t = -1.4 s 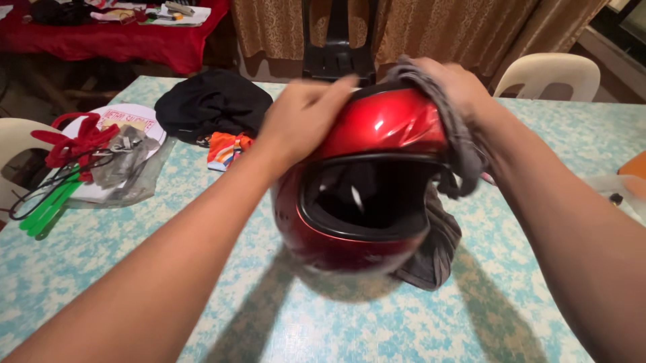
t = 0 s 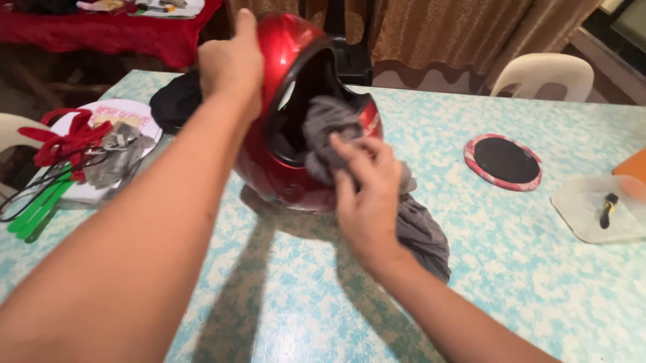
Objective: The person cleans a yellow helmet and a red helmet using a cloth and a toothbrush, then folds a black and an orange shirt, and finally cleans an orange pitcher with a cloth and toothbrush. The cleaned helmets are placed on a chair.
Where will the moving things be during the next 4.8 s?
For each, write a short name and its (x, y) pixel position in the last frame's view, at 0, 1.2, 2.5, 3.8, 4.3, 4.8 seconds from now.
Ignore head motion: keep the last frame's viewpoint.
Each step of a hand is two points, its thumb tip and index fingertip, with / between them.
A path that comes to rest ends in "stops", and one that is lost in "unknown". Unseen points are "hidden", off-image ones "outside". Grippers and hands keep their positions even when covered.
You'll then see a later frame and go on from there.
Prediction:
red helmet: (301, 116) (546, 184) hidden hidden hidden hidden
gray cloth: (378, 187) outside stops
left hand: (248, 7)/(251, 55) (404, 121)/(447, 139) unknown
right hand: (346, 176)/(341, 146) outside/(621, 218) unknown

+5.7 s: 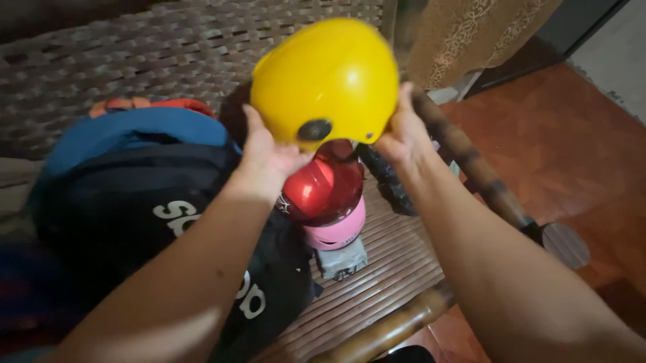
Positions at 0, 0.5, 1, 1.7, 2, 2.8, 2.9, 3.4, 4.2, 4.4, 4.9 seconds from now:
yellow helmet: (325, 83) (325, 123) (313, 149) (307, 120) (307, 120) hidden hidden hidden hidden hidden hidden
left hand: (244, 113)/(286, 114) (270, 80)/(258, 94) (314, 124)/(260, 78) (359, 139)/(351, 101) (474, 132)/(465, 134) outside outside outside outside outside outside
right hand: (406, 81)/(368, 78) (358, 141)/(377, 124) (338, 175)/(356, 140) (419, 157)/(430, 134) (512, 151)/(477, 137) outside outside outside outside outside outside

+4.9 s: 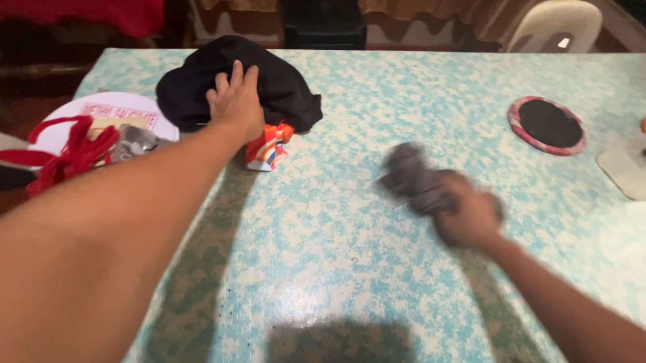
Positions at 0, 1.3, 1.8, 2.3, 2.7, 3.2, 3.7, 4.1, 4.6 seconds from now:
gray cloth: (429, 190) (482, 193) stops
black shirt: (240, 86) (283, 148) (312, 134) (332, 60) (343, 52) (336, 95) (343, 145) (353, 67) (326, 191)
left hand: (255, 113)/(253, 67) (301, 186)/(257, 164) (243, 112)/(237, 90) outside outside outside (349, 51)/(367, 30) (282, 49)/(294, 17) (290, 154)/(265, 140)
right hand: (439, 207)/(436, 185) (371, 165)/(362, 182) (414, 66)/(393, 77) outside outside outside (384, 116)/(370, 59) (401, 77)/(429, 50) (374, 177)/(387, 145)

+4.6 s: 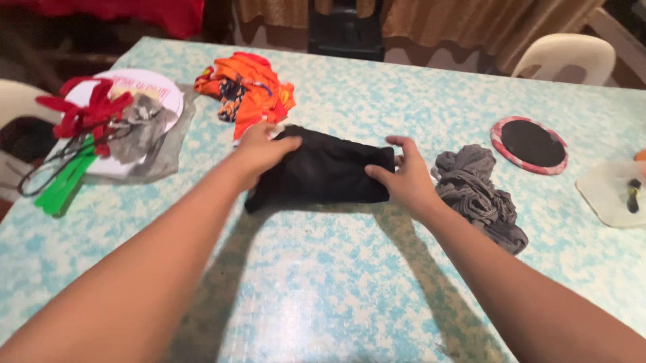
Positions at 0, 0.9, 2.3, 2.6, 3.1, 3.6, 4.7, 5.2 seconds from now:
black shirt: (323, 169) (138, 222) (168, 195) stops
orange printed shirt: (245, 91) (245, 91) (362, 155) (347, 153) (341, 159) (349, 122) (346, 119) (365, 49)
left hand: (298, 142)/(277, 128) (113, 199)/(72, 212) (312, 46)/(335, 67) (323, 62)/(354, 88) (293, 96)/(310, 89) (260, 50)/(252, 52) (342, 48)/(358, 33) (300, 36)/(329, 17)
right hand: (372, 171)/(389, 145) (169, 200)/(210, 209) (428, 114)/(414, 127) (459, 102)/(375, 130) (400, 140)/(383, 126) (467, 47)/(456, 42) (391, 81)/(378, 66) (402, 72)/(391, 68)

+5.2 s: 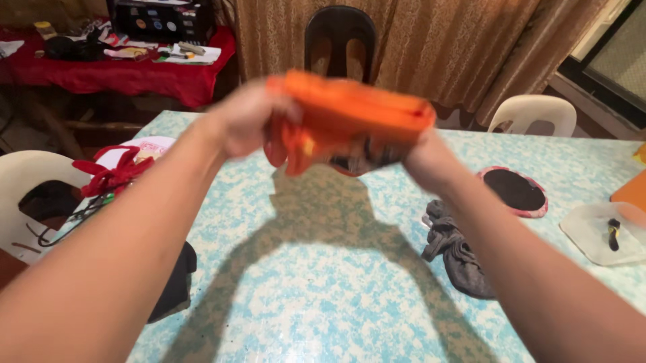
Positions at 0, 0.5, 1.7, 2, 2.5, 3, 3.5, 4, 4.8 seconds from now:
gray cloth: (459, 252) (459, 252) (459, 252) (459, 252) (477, 201) (617, 292) (456, 282) outside outside
orange printed shirt: (348, 123) (316, 233) (140, 280) (140, 280) (140, 280) (140, 280) (140, 280) hidden hidden
clear plastic tub with toothbrush: (608, 233) (608, 233) (608, 233) (608, 233) (608, 233) (608, 233) (608, 233) (608, 233) outside
left hand: (295, 118)/(318, 102) (300, 216)/(259, 203) (179, 239)/(147, 193) (308, 237)/(292, 183) (358, 264)/(355, 223) (361, 270)/(356, 225) (360, 240)/(362, 222) (516, 287)/(483, 216) (635, 220)/(612, 224)
right hand: (383, 138)/(374, 135) (354, 221)/(368, 219) (257, 245)/(269, 232) (402, 219)/(421, 204) (437, 250)/(433, 234) (601, 310)/(615, 296) (418, 322)/(418, 290) outside outside

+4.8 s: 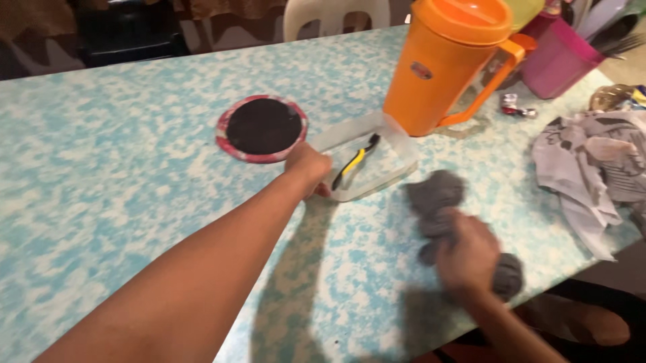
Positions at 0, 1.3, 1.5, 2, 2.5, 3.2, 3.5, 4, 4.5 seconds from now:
gray cloth: (454, 230) (437, 190) (437, 190) (450, 197) (445, 204) stops
clear plastic tub with toothbrush: (361, 158) (111, 221) (97, 226) (73, 227) stops
orange pitcher: (444, 66) (274, 137) (268, 143) (259, 155) (305, 133) (296, 111) (302, 121) (324, 120) (319, 114)
white printed cloth: (593, 171) (593, 171) (593, 171) (593, 171) (631, 175) (506, 129) (462, 107) (500, 130) (519, 126)
left hand: (330, 156)/(320, 162) (67, 246)/(71, 241) (57, 253)/(59, 249) (258, 105)/(177, 8) (351, 115)/(271, 51) (262, 69)/(248, 47) (267, 68)/(268, 57) (291, 60)/(295, 35) (294, 78)/(258, 78)
right hand: (449, 239)/(451, 213) (328, 162)/(330, 143) (340, 167)/(335, 136) (441, 188)/(440, 173) (547, 154)/(564, 146) (329, 82)/(331, 84) (325, 75)/(328, 80) (364, 73)/(350, 84) (363, 32)/(340, 37)

